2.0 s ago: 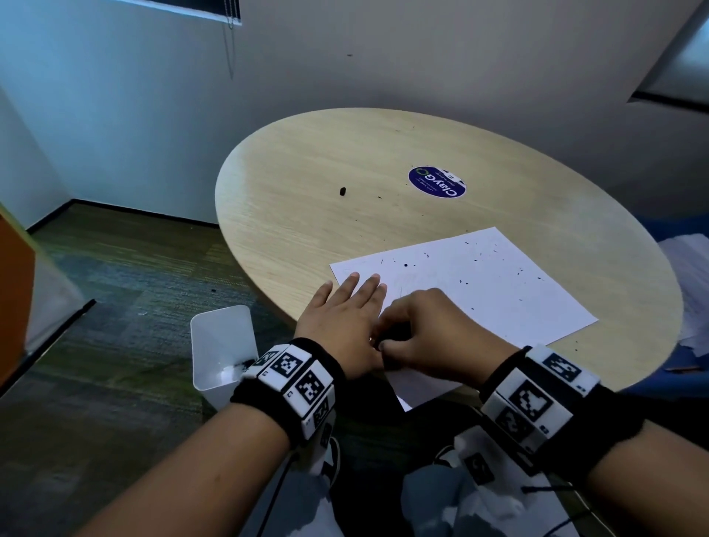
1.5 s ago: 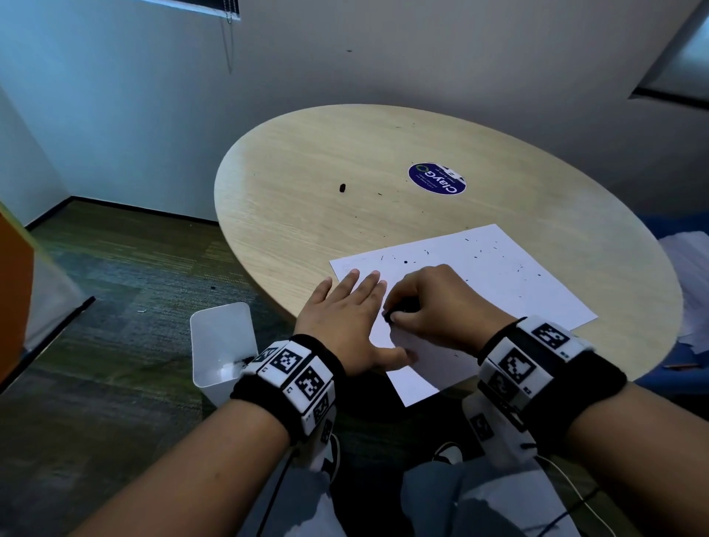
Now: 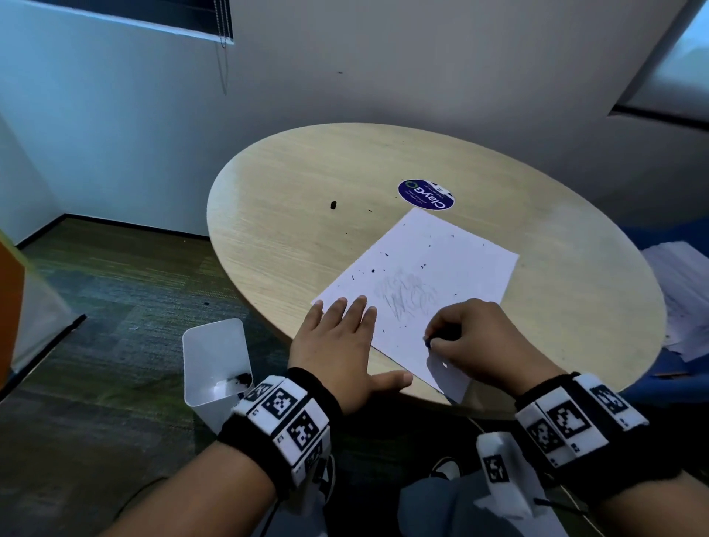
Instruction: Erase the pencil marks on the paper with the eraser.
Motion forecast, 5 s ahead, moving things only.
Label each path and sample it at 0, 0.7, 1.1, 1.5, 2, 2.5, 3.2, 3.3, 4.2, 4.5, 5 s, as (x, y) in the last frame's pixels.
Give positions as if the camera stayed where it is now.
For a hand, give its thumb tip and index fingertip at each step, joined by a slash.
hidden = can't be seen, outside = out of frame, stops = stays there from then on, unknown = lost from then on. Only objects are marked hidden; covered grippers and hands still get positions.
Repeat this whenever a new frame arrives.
small black eraser: (429, 342) (405, 347) (395, 349) (404, 342) (410, 323) (403, 334) (401, 323) (399, 335) (413, 320) (416, 334) (415, 321)
white paper sheet with pencil marks: (419, 292) (449, 315) (451, 322) stops
left hand: (412, 365)/(374, 297) (420, 375)/(390, 288) (415, 370)/(388, 288) (422, 376)/(389, 288) (426, 377)/(388, 288) (428, 379)/(385, 286) (428, 378)/(376, 282) (428, 379)/(376, 282) (427, 382)/(378, 284) (428, 383)/(379, 284) (418, 354)/(376, 278)
right hand: (440, 342)/(427, 347) (418, 348)/(409, 350) (408, 349)/(396, 354) (415, 337)/(404, 343) (418, 326)/(409, 332) (412, 331)/(401, 337) (407, 324)/(400, 327) (407, 331)/(400, 335) (419, 313)/(412, 319) (422, 329)/(416, 334) (425, 318)/(415, 323)

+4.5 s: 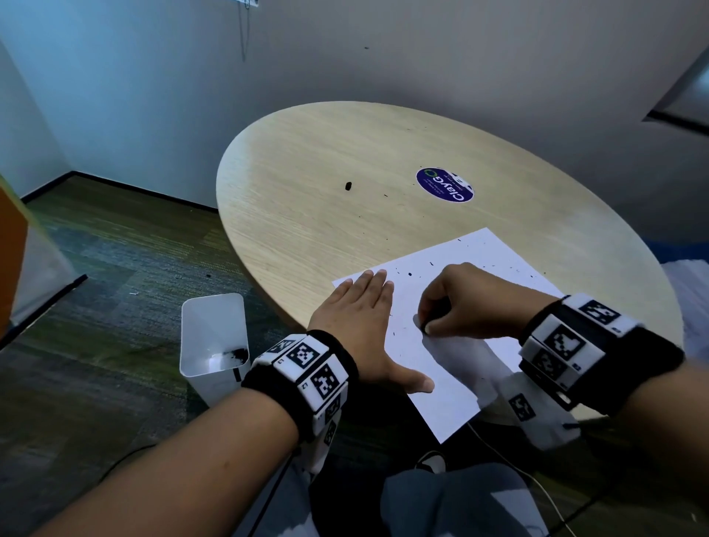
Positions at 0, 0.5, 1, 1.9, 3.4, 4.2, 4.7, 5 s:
small black eraser: (424, 328) (424, 315) (426, 294) (405, 302) (437, 302) (429, 343) (440, 319) (434, 327)
left hand: (432, 379)/(389, 272) (424, 349)/(387, 265) (423, 353)/(387, 267) (424, 353)/(388, 266) (423, 352)/(389, 267) (437, 355)/(418, 276) stops
right hand: (430, 323)/(424, 328) (435, 312)/(424, 316) (435, 293)/(425, 299) (413, 306)/(405, 311) (448, 301)/(438, 306) (439, 345)/(429, 348) (449, 316)/(439, 319) (444, 325)/(434, 329)

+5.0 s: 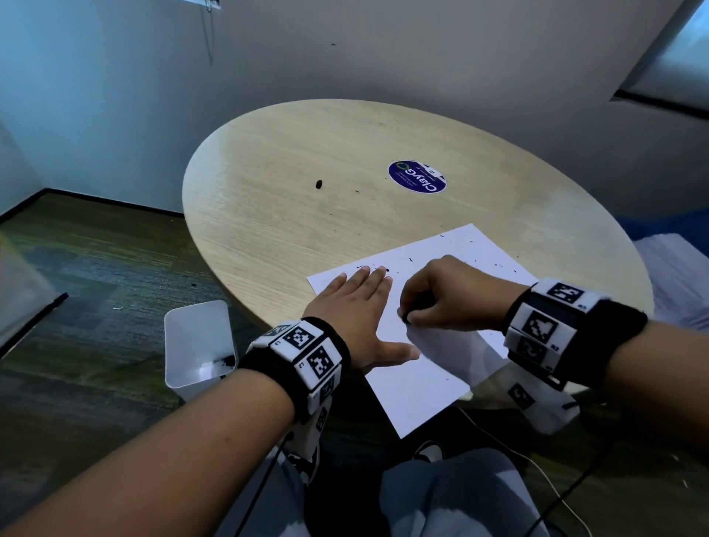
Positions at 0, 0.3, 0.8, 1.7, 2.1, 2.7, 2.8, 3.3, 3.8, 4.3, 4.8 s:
small black eraser: (405, 318) (403, 326) (411, 302) (402, 282) (394, 285) (421, 283) (411, 299) (431, 288) (429, 290) (418, 303) (437, 286)
left hand: (415, 348)/(389, 269) (415, 348)/(389, 269) (416, 347)/(390, 269) (416, 347)/(390, 268) (416, 346)/(389, 268) (417, 347)/(389, 268) (417, 346)/(389, 268) (417, 348)/(389, 269) (432, 351)/(411, 272) stops
right hand: (415, 316)/(405, 320) (415, 321)/(405, 327) (420, 300)/(412, 305) (409, 283)/(403, 288) (404, 280)/(398, 283) (425, 284)/(419, 288) (419, 296)/(413, 301) (438, 286)/(431, 293) (434, 290)/(428, 292) (431, 297)/(425, 301) (442, 284)/(437, 289)

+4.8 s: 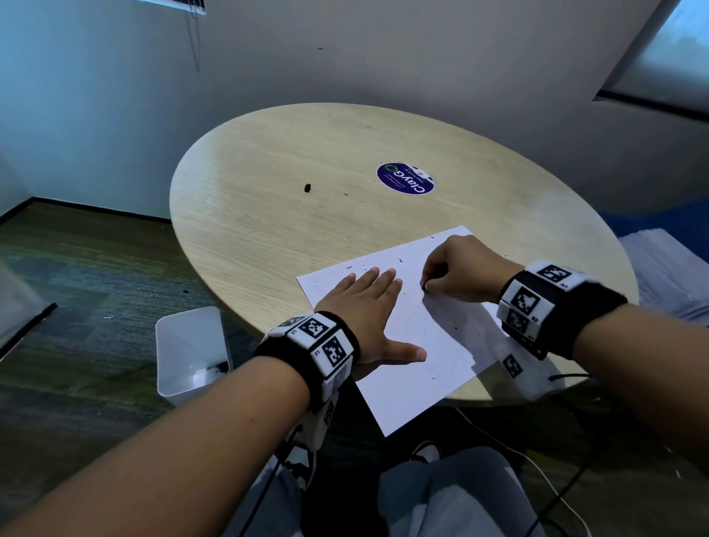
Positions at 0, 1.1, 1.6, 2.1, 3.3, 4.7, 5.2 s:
small black eraser: (425, 287) (429, 295) (423, 310) (437, 300) (403, 324) (404, 335) (425, 308)
right hand: (431, 285)/(426, 290) (432, 297)/(426, 302) (432, 307)/(426, 312) (442, 301)/(437, 305) (417, 314)/(409, 319) (416, 328)/(410, 333) (432, 306)/(425, 312)

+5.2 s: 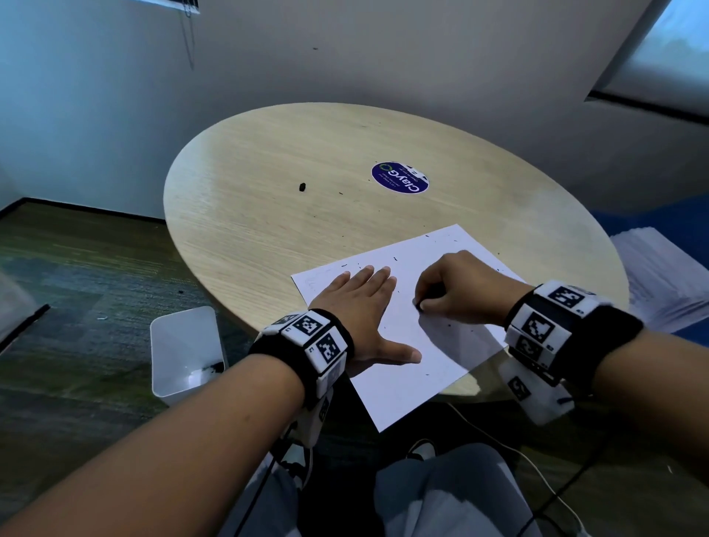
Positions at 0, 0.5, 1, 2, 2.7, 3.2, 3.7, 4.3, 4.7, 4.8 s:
small black eraser: (419, 306) (418, 317) (416, 325) (412, 341) (426, 324) (427, 331) (442, 319) (417, 331) (419, 334) (422, 338)
left hand: (418, 351)/(395, 269) (419, 351)/(395, 269) (418, 353)/(395, 269) (416, 352)/(395, 269) (417, 353)/(396, 270) (416, 353)/(395, 270) (416, 354)/(396, 270) (412, 362)/(410, 286) stops
right hand: (427, 303)/(419, 310) (423, 319)/(417, 325) (426, 322)/(418, 328) (422, 339)/(413, 344) (432, 329)/(425, 334) (437, 329)/(429, 334) (449, 321)/(441, 326) (424, 334)/(415, 337) (428, 334)/(418, 339) (435, 332)/(425, 339)

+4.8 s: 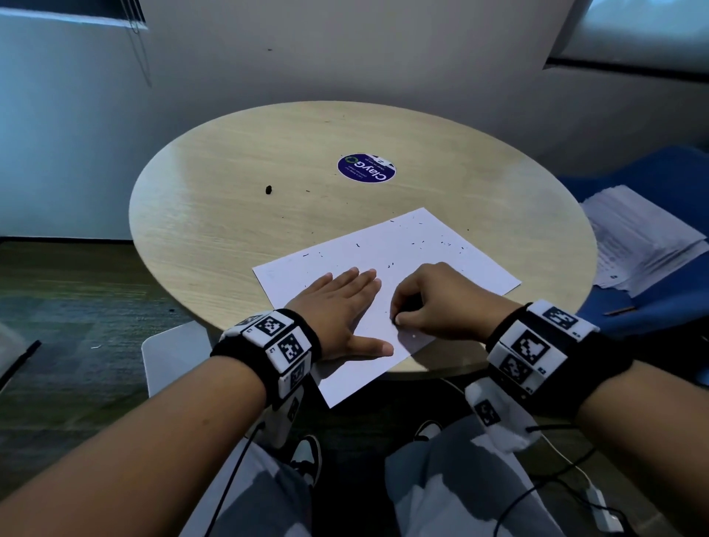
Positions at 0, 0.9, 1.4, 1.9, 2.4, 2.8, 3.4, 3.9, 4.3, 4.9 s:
small black eraser: (395, 321) (397, 329) (407, 324) (394, 347) (402, 338) (414, 328) (411, 337) (425, 337) (441, 314) (414, 324)
left hand: (390, 346)/(381, 274) (390, 341)/(381, 274) (387, 333)/(382, 274) (386, 332)/(381, 274) (386, 332)/(381, 274) (387, 333)/(382, 275) (408, 338)/(403, 282) stops
right hand: (407, 314)/(398, 321) (404, 327)/(398, 334) (414, 320)/(406, 326) (399, 347)/(391, 353) (410, 336)/(401, 342) (422, 326)/(414, 333) (420, 335)/(413, 339) (439, 328)/(429, 333) (448, 313)/(438, 319) (423, 327)/(415, 331)

